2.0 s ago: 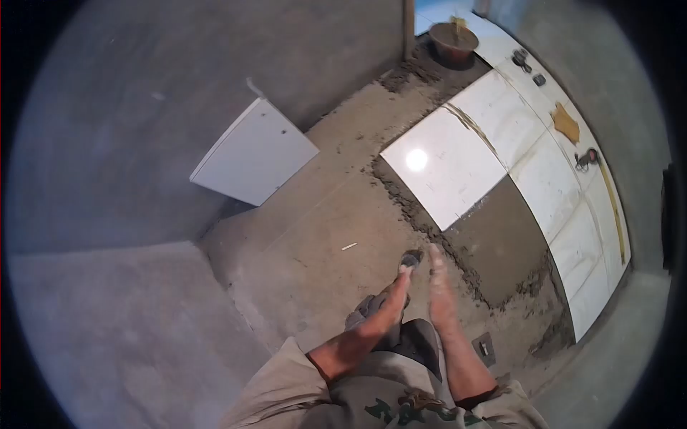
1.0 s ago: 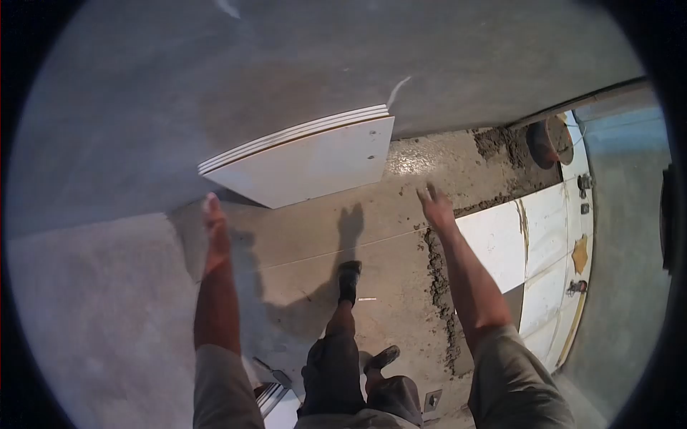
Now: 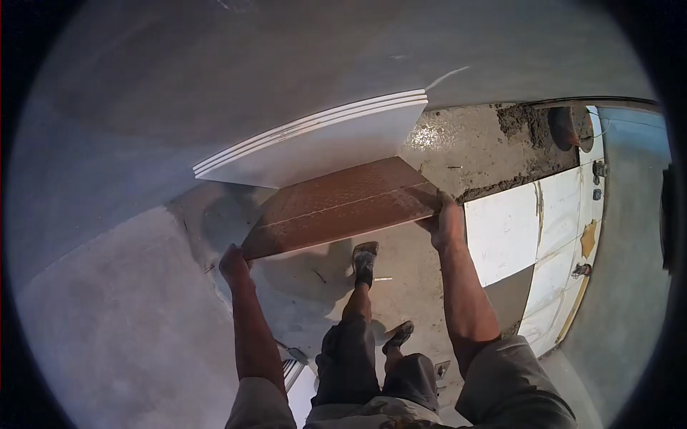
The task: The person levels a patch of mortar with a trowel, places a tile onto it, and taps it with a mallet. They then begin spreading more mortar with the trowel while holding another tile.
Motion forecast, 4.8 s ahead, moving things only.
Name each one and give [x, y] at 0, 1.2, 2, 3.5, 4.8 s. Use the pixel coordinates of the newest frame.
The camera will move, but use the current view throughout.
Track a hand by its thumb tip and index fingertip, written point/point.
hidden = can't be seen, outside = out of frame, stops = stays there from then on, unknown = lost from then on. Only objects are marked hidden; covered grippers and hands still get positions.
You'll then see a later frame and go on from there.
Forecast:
large white tile with brown back: [338, 207] [413, 326] [391, 379] [385, 350] [404, 311]
left hand: [232, 248]/[233, 245] [321, 353]/[308, 348] [369, 379]/[356, 367] [392, 328]/[382, 323] [428, 293]/[418, 273]
right hand: [441, 190]/[428, 190] [500, 391]/[495, 386] [446, 428]/[438, 426] [435, 406]/[426, 394] [433, 363]/[432, 359]

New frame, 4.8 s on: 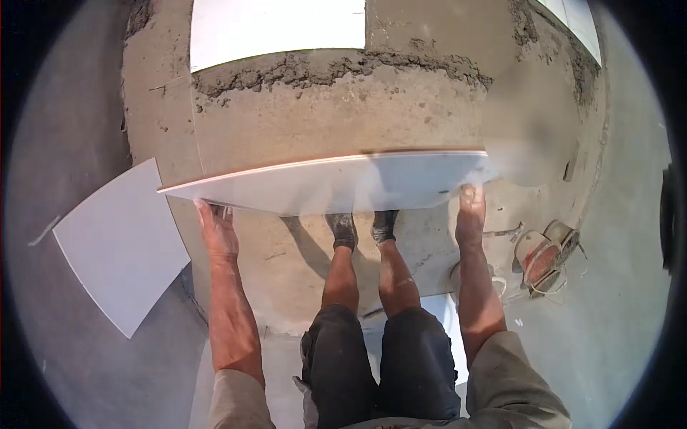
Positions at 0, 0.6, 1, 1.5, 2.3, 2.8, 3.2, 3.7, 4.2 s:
large white tile with brown back: [338, 183] [363, 163] [406, 247] [413, 254] [437, 229] [468, 110] [445, 25] [425, 9] [423, 6]
left hand: [193, 204]/[203, 189] [146, 175]/[168, 175] [268, 275]/[256, 258] [296, 347]/[289, 348] [327, 287]/[304, 308] [386, 109]/[362, 168] [392, 23]/[380, 41] [376, 19]/[366, 35] [378, 14]/[368, 34]
right hand: [464, 185]/[462, 175] [556, 151]/[540, 153] [531, 218]/[525, 232] [544, 216]/[538, 235] [533, 274]/[531, 272] [575, 171]/[575, 172] [547, 70]/[544, 78] [519, 53]/[517, 62] [513, 50]/[512, 58]

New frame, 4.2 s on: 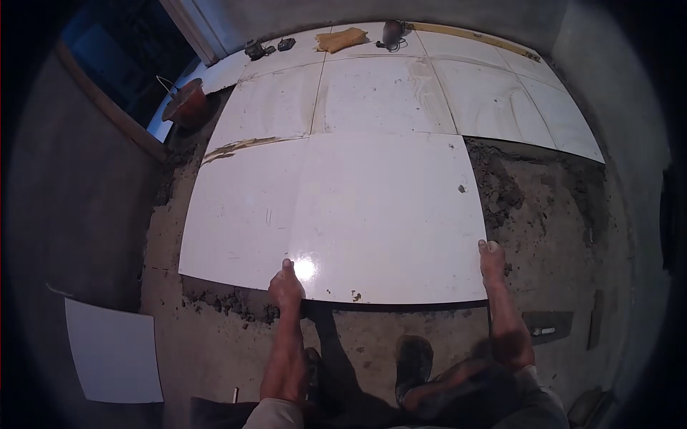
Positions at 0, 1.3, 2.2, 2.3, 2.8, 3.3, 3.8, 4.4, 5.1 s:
rubber mallet with wooden handle: [509, 384] [509, 384] [509, 384] [509, 384] [509, 384] [509, 384] [509, 384] [516, 379] [403, 195]
left hand: [287, 259]/[292, 277] [290, 259]/[294, 272] [284, 265]/[288, 278] [283, 264]/[288, 279] [286, 253]/[291, 261] [306, 247]/[301, 246] [370, 230]/[356, 212] [380, 188]/[358, 169] [357, 200]/[336, 180]
right hand: [481, 242]/[481, 254] [477, 238]/[480, 249] [473, 240]/[478, 243] [472, 242]/[477, 242] [471, 240]/[474, 243] [490, 245]/[493, 243] [464, 356]/[469, 353] [493, 390]/[499, 394] [404, 209]/[409, 219]

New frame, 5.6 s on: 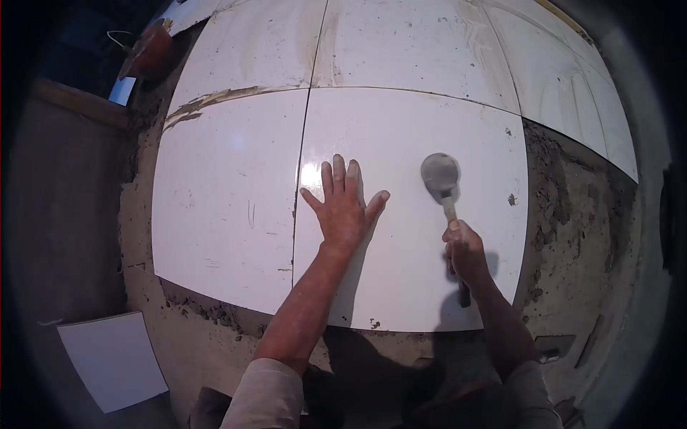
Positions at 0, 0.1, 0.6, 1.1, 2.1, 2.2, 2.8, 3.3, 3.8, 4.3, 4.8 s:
rubber mallet with wooden handle: [447, 201] [451, 200] [450, 199] [452, 198] [497, 217] [498, 218] [485, 243] [461, 293] [483, 282] [459, 299] [469, 333]
left hand: [383, 196]/[349, 164] [374, 186]/[335, 155] [343, 118]/[312, 97] [337, 106]/[310, 88] [341, 157]/[313, 134] [341, 156]/[313, 134] [343, 158]/[316, 136] [313, 276]/[301, 244] [334, 321]/[314, 279] [335, 323]/[320, 279] [388, 325]/[384, 288]
right hand: [454, 223]/[447, 243] [457, 221]/[448, 243] [456, 220]/[448, 241] [456, 217]/[447, 239] [487, 245]/[474, 257] [489, 246]/[477, 259] [475, 271]/[468, 277] [461, 317]/[451, 322] [476, 327]/[462, 323] [456, 329]/[450, 328] [457, 351]/[457, 348]

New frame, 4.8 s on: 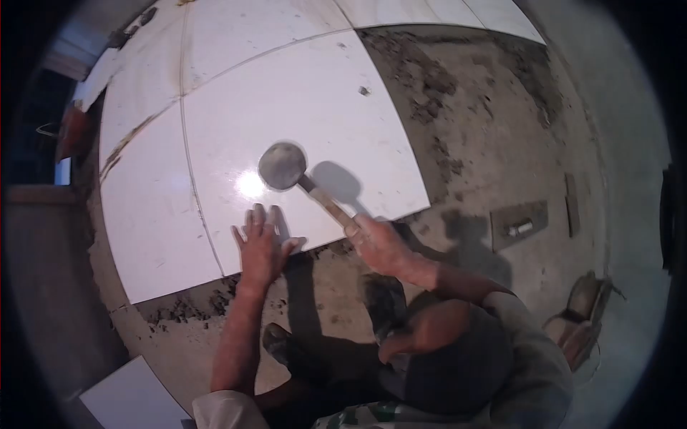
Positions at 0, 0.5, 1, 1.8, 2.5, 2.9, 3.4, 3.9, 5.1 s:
rubber mallet with wooden handle: [308, 187] [290, 102] hidden hidden hidden hidden hidden hidden hidden
left hand: [293, 243]/[269, 209] [296, 234]/[270, 207] [283, 225]/[269, 207] [312, 244]/[306, 233] [303, 255]/[296, 255] [256, 259]/[266, 267] [218, 268]/[225, 267] [214, 266]/[219, 269] [200, 241]/[214, 253]
right hand: [348, 230]/[358, 234] [327, 152]/[332, 171] [466, 321]/[474, 314] [432, 203]/[438, 200] [429, 196]/[429, 205] [428, 194]/[427, 204] [433, 194]/[431, 204] [431, 199]/[430, 207] [414, 152]/[425, 168]

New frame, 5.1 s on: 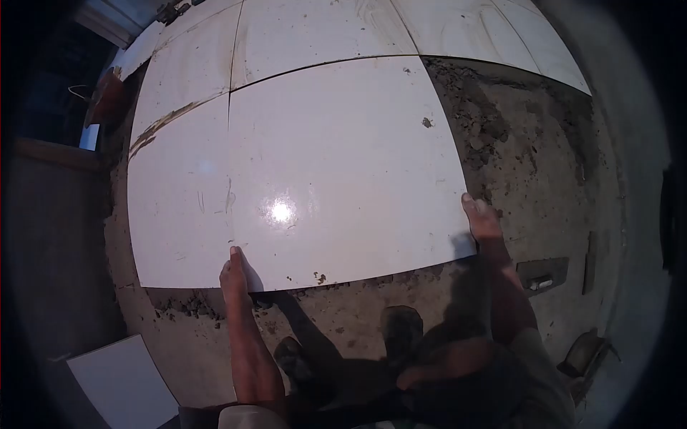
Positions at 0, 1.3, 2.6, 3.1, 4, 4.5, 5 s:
large white tile with brown back: [346, 169] outside outside outside outside outside hidden
left hand: [231, 247]/[242, 260] outside outside outside outside outside unknown
right hand: [464, 200]/[470, 216] outside outside [168, 423]/[175, 423] [498, 371]/[502, 365] [488, 345]/[490, 338] unknown

